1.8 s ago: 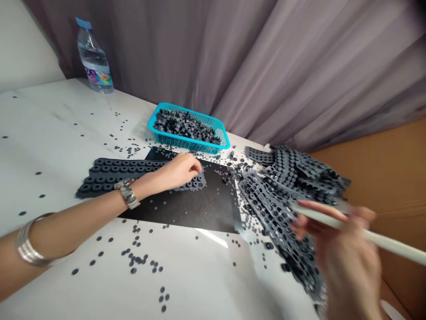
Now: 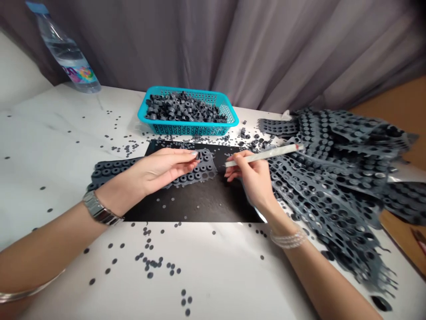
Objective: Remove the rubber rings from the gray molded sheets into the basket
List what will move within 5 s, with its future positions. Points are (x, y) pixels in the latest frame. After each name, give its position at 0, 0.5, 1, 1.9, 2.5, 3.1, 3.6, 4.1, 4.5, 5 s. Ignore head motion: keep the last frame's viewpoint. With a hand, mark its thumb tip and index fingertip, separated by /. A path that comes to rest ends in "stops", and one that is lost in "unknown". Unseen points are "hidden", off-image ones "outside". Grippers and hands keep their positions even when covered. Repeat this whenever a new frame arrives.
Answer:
white pen-shaped tool: (264, 155) (260, 156) (247, 155) (251, 154) (260, 154) (241, 155) (233, 153) (238, 154) (232, 153) (243, 153)
small black rubber ring: hidden hidden hidden (200, 139) (207, 145) hidden hidden hidden hidden hidden
left hand: (196, 154)/(195, 154) (195, 157)/(198, 153) (210, 161)/(214, 160) (202, 139)/(200, 141) (203, 143)/(207, 143) (205, 155)/(208, 158) (204, 168)/(209, 173) (203, 167)/(208, 172) (205, 164)/(206, 166) (202, 165)/(206, 166)
right hand: (233, 153)/(230, 162) (234, 152)/(231, 161) (223, 155)/(219, 165) (226, 153)/(222, 162) (235, 149)/(231, 156) (217, 155)/(214, 164) (214, 157)/(213, 168) (217, 157)/(213, 166) (213, 158)/(214, 168) (221, 154)/(216, 163)

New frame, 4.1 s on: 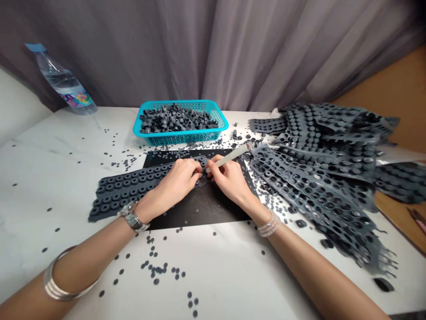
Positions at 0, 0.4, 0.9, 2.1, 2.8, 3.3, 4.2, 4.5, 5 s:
white pen-shaped tool: (230, 156) (224, 156) (234, 155) (234, 154) (250, 152) (245, 155) (228, 160) (224, 159) (236, 156)
small black rubber ring: hidden hidden hidden (184, 146) (192, 151) hidden hidden hidden hidden
left hand: (200, 172)/(204, 176) (200, 169)/(202, 171) (199, 171)/(203, 171) (185, 148)/(184, 145) (190, 146)/(194, 151) (172, 86)/(173, 85) (199, 174)/(200, 178) (199, 174)/(197, 179) (181, 161)/(183, 159)
right hand: (210, 161)/(208, 170) (207, 163)/(209, 172) (214, 158)/(210, 167) (212, 158)/(209, 166) (225, 153)/(223, 162) (222, 154)/(219, 163) (206, 165)/(206, 175) (205, 166)/(202, 175) (213, 158)/(209, 166)

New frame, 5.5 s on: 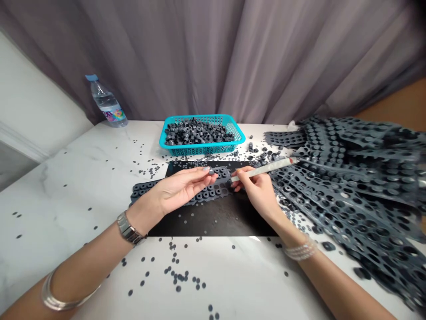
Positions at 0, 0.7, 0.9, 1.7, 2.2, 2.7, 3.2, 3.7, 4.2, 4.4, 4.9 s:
white pen-shaped tool: (264, 169) (248, 174) (248, 174) (265, 168) (261, 170) (252, 174) (245, 178) (248, 175) (257, 171) (255, 172) (244, 174)
left hand: (206, 172)/(208, 169) (219, 191)/(222, 188) (220, 192)/(221, 193) (209, 174)/(209, 175) (209, 176)/(209, 177) (209, 183)/(219, 177) (214, 197)/(217, 197) (208, 181)/(208, 181) (204, 180)/(209, 178) (195, 176)/(199, 178) (211, 174)/(215, 179)
right hand: (237, 170)/(234, 177) (229, 179)/(226, 189) (229, 180)/(227, 189) (241, 168)/(236, 178) (236, 171)/(233, 182) (228, 178)/(225, 187) (224, 183)/(221, 192) (226, 178)/(223, 187) (232, 174)/(228, 184) (230, 174)/(227, 184) (223, 177)/(220, 186)

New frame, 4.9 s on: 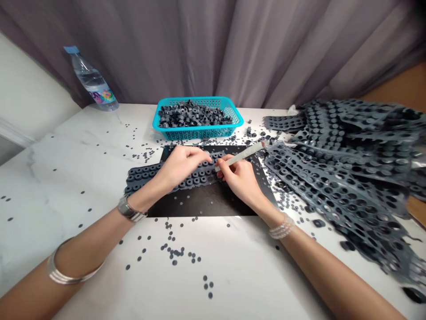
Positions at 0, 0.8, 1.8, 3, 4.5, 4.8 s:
white pen-shaped tool: (240, 156) (233, 156) (239, 154) (260, 153) (235, 156) (254, 151)
left hand: (207, 156)/(211, 162) (206, 172)/(207, 177) (204, 149)/(203, 149) (221, 46)/(229, 72) (200, 165)/(201, 166) (194, 161)/(196, 158)
right hand: (219, 159)/(216, 169) (216, 163)/(215, 173) (217, 160)/(214, 170) (234, 151)/(230, 162) (213, 163)/(213, 175) (226, 152)/(222, 162)

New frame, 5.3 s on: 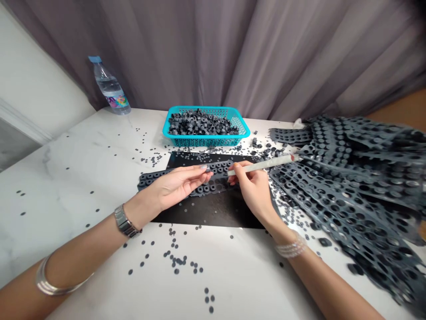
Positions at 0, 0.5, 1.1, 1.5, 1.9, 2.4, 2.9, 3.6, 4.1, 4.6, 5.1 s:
white pen-shaped tool: (262, 164) (303, 166) (245, 169) (240, 171) (243, 172) (253, 170) (241, 174) (247, 170) (251, 166) (241, 168) (235, 167)
small black rubber ring: hidden hidden hidden hidden hidden hidden hidden (197, 163) (201, 171) hidden hidden
left hand: (203, 169)/(205, 168) (231, 171)/(239, 165) (211, 187)/(211, 189) (212, 185)/(210, 194) (212, 179)/(209, 180) (208, 189)/(212, 187) (207, 190)/(210, 192) (196, 164)/(196, 162) (198, 174)/(204, 167) (206, 175)/(208, 174) (208, 180)/(210, 185)
right hand: (235, 163)/(229, 173) (264, 154)/(254, 160) (224, 175)/(220, 184) (221, 178)/(218, 188) (223, 176)/(220, 185) (227, 171)/(222, 181) (219, 179)/(216, 189) (223, 173)/(218, 182) (225, 166)/(221, 175) (219, 171)/(215, 179) (217, 174)/(214, 183)

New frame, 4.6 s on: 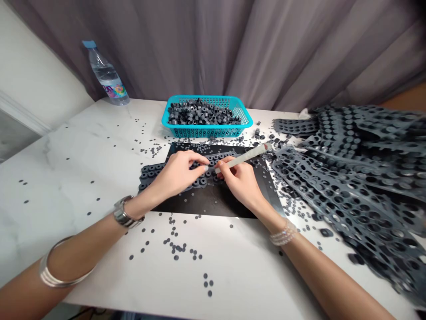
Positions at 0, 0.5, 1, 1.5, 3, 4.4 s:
white pen-shaped tool: (242, 158) (236, 158) (256, 155) (252, 156) (245, 157) (244, 165)
left hand: (206, 165)/(209, 164) (209, 171)/(210, 176) (200, 157)/(203, 153) (190, 154)/(193, 154) (192, 154)/(189, 156) (209, 182)/(214, 185)
right hand: (219, 161)/(216, 170) (217, 164)/(214, 174) (228, 155)/(224, 164) (224, 157)/(220, 167) (220, 159)/(217, 168) (219, 168)/(218, 179)

